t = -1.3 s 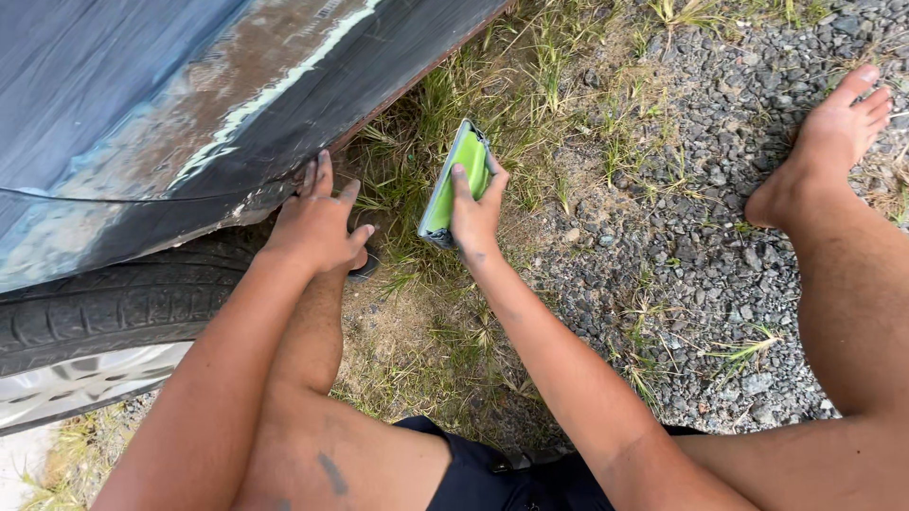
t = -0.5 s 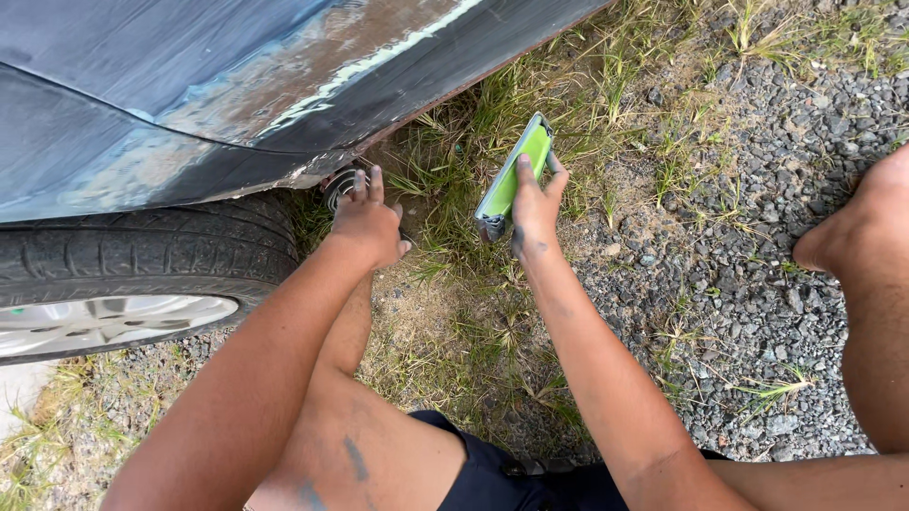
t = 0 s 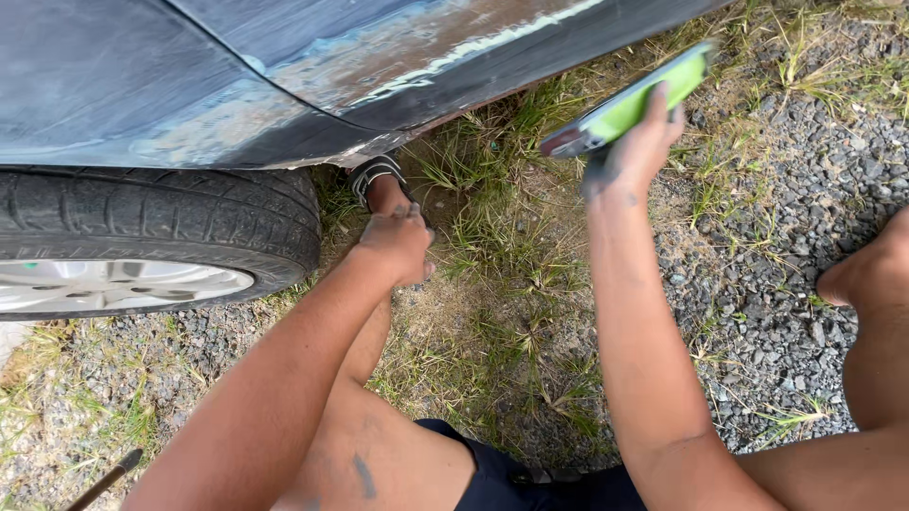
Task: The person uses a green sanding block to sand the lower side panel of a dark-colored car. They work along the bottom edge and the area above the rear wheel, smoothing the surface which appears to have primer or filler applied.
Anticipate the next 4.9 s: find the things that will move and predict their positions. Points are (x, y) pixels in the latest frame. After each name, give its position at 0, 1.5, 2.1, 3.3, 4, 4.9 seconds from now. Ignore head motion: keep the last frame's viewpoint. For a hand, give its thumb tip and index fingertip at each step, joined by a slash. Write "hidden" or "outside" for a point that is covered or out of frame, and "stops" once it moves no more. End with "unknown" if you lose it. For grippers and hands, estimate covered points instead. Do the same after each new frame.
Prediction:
green sanding block: (632, 104) (448, 134) (487, 106) (518, 80) outside outside
left hand: (433, 270)/(427, 240) (445, 177)/(456, 171) (467, 216)/(474, 204) (478, 257)/(500, 235) (511, 299)/(535, 277) (553, 137)/(562, 127)
right hand: (663, 93)/(666, 88) (425, 152)/(482, 136) (447, 139)/(536, 110) (485, 121)/(525, 94) outside outside

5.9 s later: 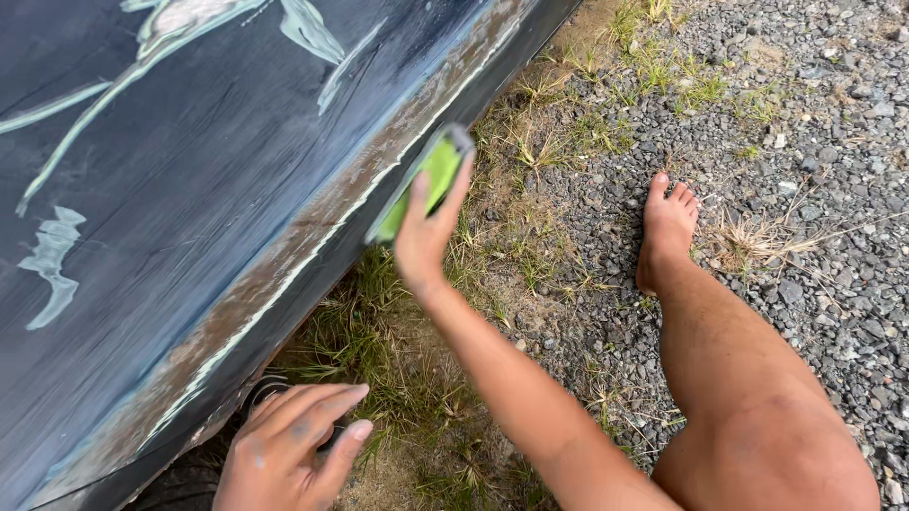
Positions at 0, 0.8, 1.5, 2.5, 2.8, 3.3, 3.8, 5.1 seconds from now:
green sanding block: (420, 185) (460, 154) (331, 312) (373, 263) (459, 163) (324, 363) (407, 218) (366, 279)
left hand: (363, 425)/(364, 391) (364, 421)/(363, 365) (356, 423)/(358, 400) (326, 421)/(333, 393) (316, 433)/(324, 404) (314, 430)/(322, 403) (318, 412)/(327, 384) (353, 409)/(364, 382)
right hand: (424, 173)/(471, 148) (472, 143)/(508, 130) (336, 309)/(385, 271) (381, 246)/(424, 228) (464, 149)/(497, 139) (327, 351)/(342, 334) (417, 202)/(448, 197) (368, 268)/(394, 244)

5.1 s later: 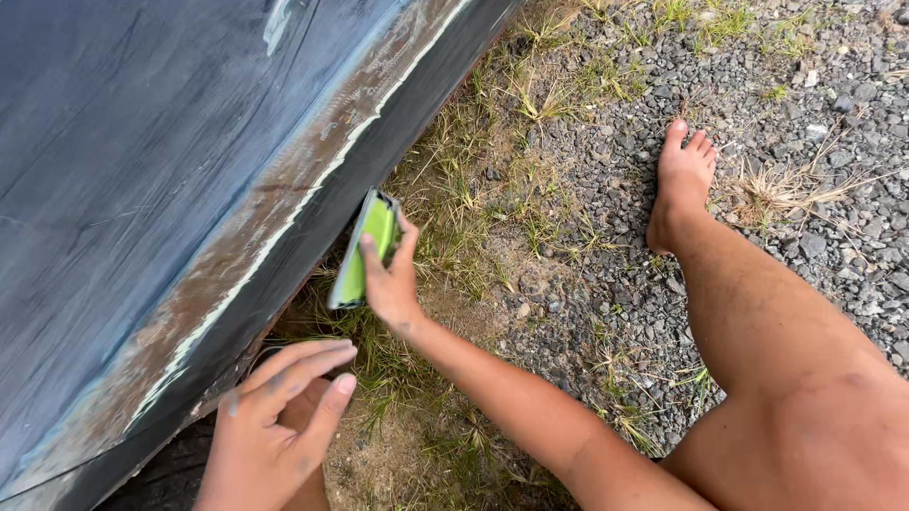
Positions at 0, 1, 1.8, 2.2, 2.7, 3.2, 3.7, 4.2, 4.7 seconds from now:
green sanding block: (364, 248) (544, 182) (436, 131) (387, 167) (406, 146) (415, 130) (411, 130) (438, 117) (321, 332)
left hand: (350, 383)/(361, 355) (423, 179)/(433, 136) (378, 484)/(372, 431) (345, 503)/(347, 459) (353, 480)/(361, 442) (333, 432)/(339, 405) (316, 438)/(328, 414) (314, 436)/(334, 410) (328, 427)/(329, 401)
right hand: (364, 237)/(391, 210) (570, 165)/(554, 167) (469, 112)/(502, 90) (374, 194)/(444, 120) (387, 154)/(461, 105) (396, 124)/(469, 92) (383, 118)/(459, 76) (424, 88)/(471, 53) (302, 368)/(326, 293)

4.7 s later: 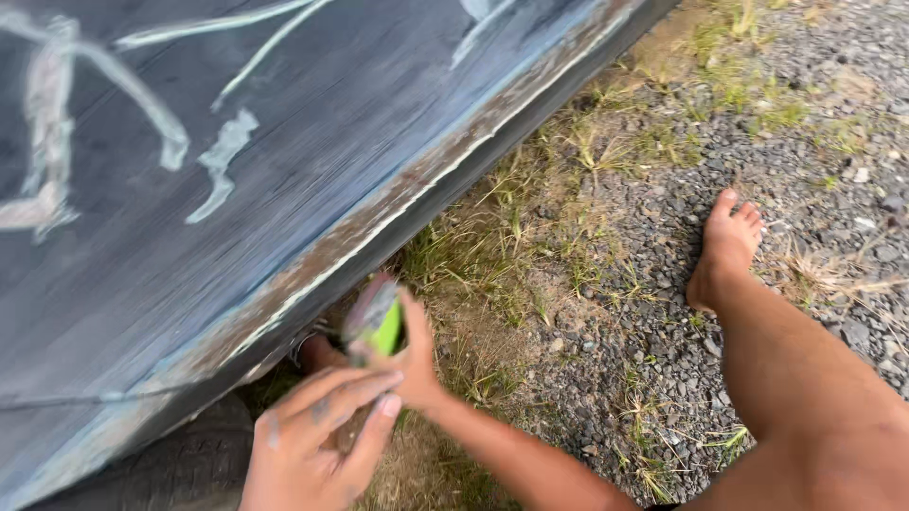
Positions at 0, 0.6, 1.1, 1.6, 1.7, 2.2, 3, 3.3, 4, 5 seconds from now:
green sanding block: (374, 321) (485, 289) (399, 359) (347, 370) (305, 382) (411, 224) (379, 252) (324, 308) (328, 309) (360, 281)
left hand: (395, 399)/(399, 375) (394, 340)/(389, 313) (295, 367)/(400, 345) (372, 386)/(341, 346) (329, 372)/(334, 352) (453, 228)/(463, 196) (400, 256)/(435, 244) (395, 315)/(377, 287) (365, 297)/(385, 293) (374, 282)/(395, 285)
right hand: (351, 351)/(385, 286) (483, 271)/(477, 264) (428, 291)/(429, 285) (450, 281)/(442, 280) (445, 284)/(438, 284) (519, 234)/(488, 244) (672, 195)/(639, 204) (660, 206)/(624, 213) (652, 218)/(602, 221) (695, 204)/(647, 202)

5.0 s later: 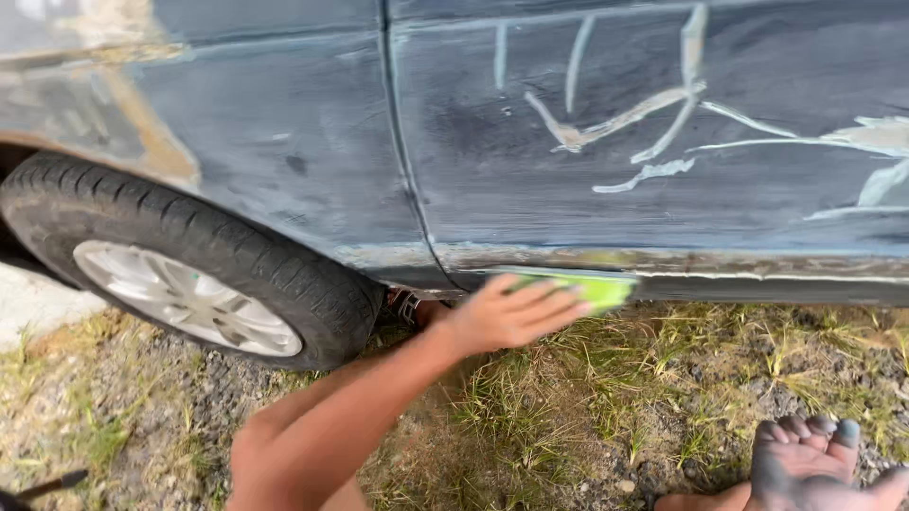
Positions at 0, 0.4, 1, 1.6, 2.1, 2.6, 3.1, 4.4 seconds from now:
green sanding block: (558, 290) (652, 293) (531, 286) (468, 283) (564, 291) (726, 287) (491, 287) (694, 297)
left hand: (560, 299)/(587, 312) (648, 306)/(697, 311) (538, 307)/(567, 303) (483, 315)/(500, 305) (552, 314)/(608, 312) (698, 323)/(768, 321) (511, 326)/(535, 313) (659, 308)/(715, 330)
right hand: (905, 471)/(842, 432) (820, 429)/(770, 401) (815, 429)/(765, 399) (735, 408)/(701, 391) (754, 429)/(722, 407) (797, 474)/(770, 465) (848, 480)/(810, 448) (850, 498)/(838, 489)

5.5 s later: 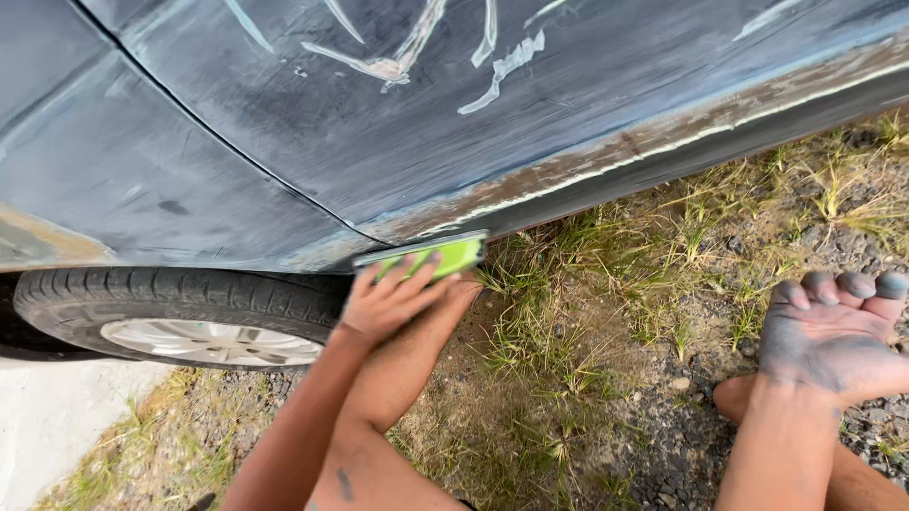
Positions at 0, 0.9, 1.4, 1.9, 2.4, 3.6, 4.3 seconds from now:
green sanding block: (422, 261) (450, 342) (589, 282) (648, 204) (624, 191) (499, 248) (562, 237)
left hand: (429, 273)/(459, 271) (447, 364)/(428, 314) (528, 307)/(535, 291) (424, 385)/(440, 351) (416, 349)/(420, 314) (440, 373)/(446, 355) (453, 369)/(458, 355)
right hand: outside/(890, 285) (624, 248)/(578, 259) (623, 259)/(586, 265) (649, 190)/(637, 193) (582, 180)/(613, 209) (514, 229)/(545, 245) (583, 232)/(594, 235)

